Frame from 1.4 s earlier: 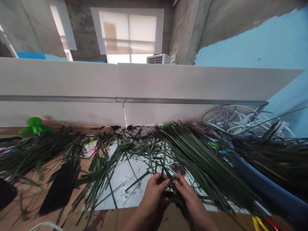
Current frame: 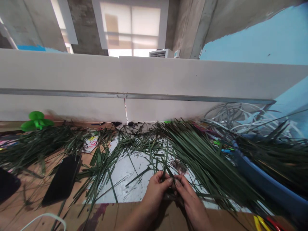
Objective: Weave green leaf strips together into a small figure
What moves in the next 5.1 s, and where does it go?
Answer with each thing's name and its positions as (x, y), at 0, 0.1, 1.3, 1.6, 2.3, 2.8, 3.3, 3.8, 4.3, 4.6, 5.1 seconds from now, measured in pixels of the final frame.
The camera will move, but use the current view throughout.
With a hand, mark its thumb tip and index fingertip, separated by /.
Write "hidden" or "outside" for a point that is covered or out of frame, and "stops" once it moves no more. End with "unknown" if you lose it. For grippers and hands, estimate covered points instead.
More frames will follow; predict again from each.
left hand: (175, 180)/(170, 181) (175, 180)/(170, 181) (170, 174)/(166, 172) (169, 174)/(166, 172) (169, 173)/(164, 169) (166, 171)/(163, 171) (168, 172)/(164, 174) (168, 173)/(164, 175) (168, 174)/(165, 177) (170, 174)/(165, 177) (167, 171)/(164, 172)
right hand: (177, 181)/(171, 176) (177, 180)/(172, 176) (176, 180)/(170, 178) (175, 180)/(170, 179) (171, 183)/(169, 179) (171, 182)/(169, 180) (175, 179)/(170, 179) (175, 179)/(172, 181) (175, 180)/(172, 181) (175, 180)/(173, 182) (179, 175)/(176, 174)

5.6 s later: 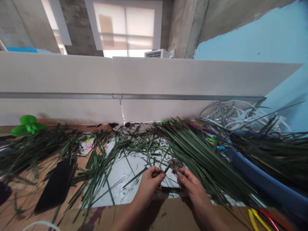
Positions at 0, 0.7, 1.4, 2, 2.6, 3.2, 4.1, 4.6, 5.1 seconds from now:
green leaf strip weaving: (165, 171) (167, 176) (159, 165) (147, 163) (163, 180) (159, 184) (172, 182) (166, 171) (168, 174)
small pink thread snips: hidden (177, 169) hidden hidden hidden (190, 169) (187, 169) (185, 170) (183, 171)
left hand: (167, 174)/(162, 177) (171, 177)/(166, 180) (159, 166)/(159, 165) (150, 157)/(155, 161) (164, 167)/(163, 175) (158, 163)/(158, 166) (183, 189)/(178, 188) (169, 171)/(165, 177) (170, 174)/(165, 180)
right hand: (177, 171)/(175, 175) (169, 171)/(168, 165) unknown

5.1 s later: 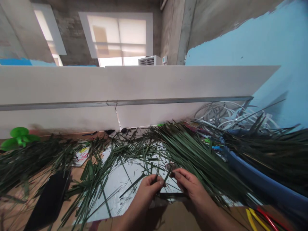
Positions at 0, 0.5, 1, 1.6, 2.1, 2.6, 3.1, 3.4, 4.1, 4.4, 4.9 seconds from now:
green leaf strip weaving: (165, 180) (167, 183) (168, 183) (167, 183) (169, 185) (170, 188) (170, 186) (169, 185) (178, 188) (174, 186) (169, 184)
small pink thread snips: (179, 175) (177, 176) (177, 178) (177, 179) (179, 177) (180, 179) (181, 178) (182, 179) (189, 166) (185, 162) (181, 159)
left hand: (167, 180)/(162, 186) (171, 183)/(166, 189) (172, 184)/(167, 189) (171, 183)/(165, 189) (174, 185)/(166, 191) (156, 171)/(165, 176) (173, 184)/(175, 188) (171, 183)/(175, 184) (180, 193)/(186, 203) (172, 184)/(171, 186) (170, 182)/(176, 199)
right hand: (175, 171)/(171, 177) (171, 180)/(170, 181) (170, 182)/(171, 184) (173, 183)/(171, 184) (171, 180)/(170, 179) (171, 184)/(171, 184) (170, 181)/(173, 180) (169, 184)/(170, 177) (177, 167)/(180, 167) (173, 162)/(176, 164) (168, 157)/(172, 159)

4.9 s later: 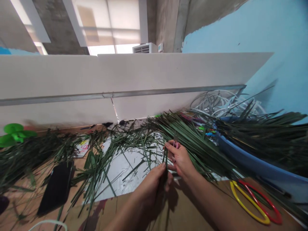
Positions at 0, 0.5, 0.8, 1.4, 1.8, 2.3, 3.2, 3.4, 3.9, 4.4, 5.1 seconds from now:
green leaf strip weaving: (166, 166) (143, 173) (143, 174) (162, 159) (159, 161) (158, 155) (164, 158) (164, 152) (167, 159) stops
small pink thread snips: (176, 144) (160, 164) (156, 176) (173, 158) (173, 155) (166, 153) (182, 150) (188, 146) (182, 152) (176, 155) (181, 153)
left hand: (166, 163)/(172, 177) (136, 145)/(139, 157) (132, 145)/(136, 157) (162, 160)/(162, 169) (159, 161)/(161, 168) (158, 154)/(159, 161) (163, 160)/(164, 168) (159, 158)/(159, 167) (165, 162)/(166, 171) (164, 162)/(165, 172) (163, 161)/(164, 165)
right hand: (165, 143)/(168, 145) (153, 166)/(153, 170) (146, 182)/(151, 183) (173, 162)/(172, 165) (169, 157)/(168, 157) (164, 154)/(161, 161) (173, 148)/(174, 152) (178, 144)/(178, 144) (169, 151)/(170, 151) (166, 154)/(167, 154) (169, 150)/(171, 152)

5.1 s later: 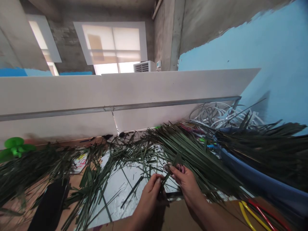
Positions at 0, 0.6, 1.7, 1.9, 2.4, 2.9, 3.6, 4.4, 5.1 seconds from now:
green leaf strip weaving: (167, 176) (169, 176) (168, 176) (167, 176) (163, 173) (155, 171) (165, 175) (165, 181) (168, 178)
small pink thread snips: (182, 169) (182, 168) (179, 170) (179, 170) (173, 173) (187, 163) (178, 169) (181, 168) (182, 168)
left hand: (163, 178)/(165, 183) (168, 181)/(168, 188) (167, 188)/(166, 184) (165, 185)/(168, 191) (165, 178)/(162, 189) (159, 175)/(157, 183) (168, 180)/(167, 189) (163, 180)/(166, 182) (167, 183)/(168, 189)
right hand: (170, 166)/(172, 168) (170, 166)/(171, 167) (168, 169)/(168, 167) (167, 170)/(166, 169) (164, 174)/(166, 178) (177, 161)/(179, 164) (167, 170)/(170, 173) (169, 168)/(169, 168) (171, 167)/(171, 167)

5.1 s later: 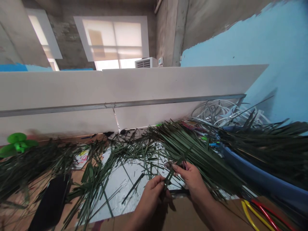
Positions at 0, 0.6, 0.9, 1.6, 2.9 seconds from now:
small pink thread snips: (184, 166) (186, 165) (186, 166) (183, 166) (175, 170)
left hand: (169, 180)/(169, 186) (166, 179)/(166, 182) stops
right hand: (172, 165)/(172, 165) (174, 163)/(173, 164) (172, 164)/(173, 165) (171, 166)/(171, 166) (166, 172)/(166, 174)

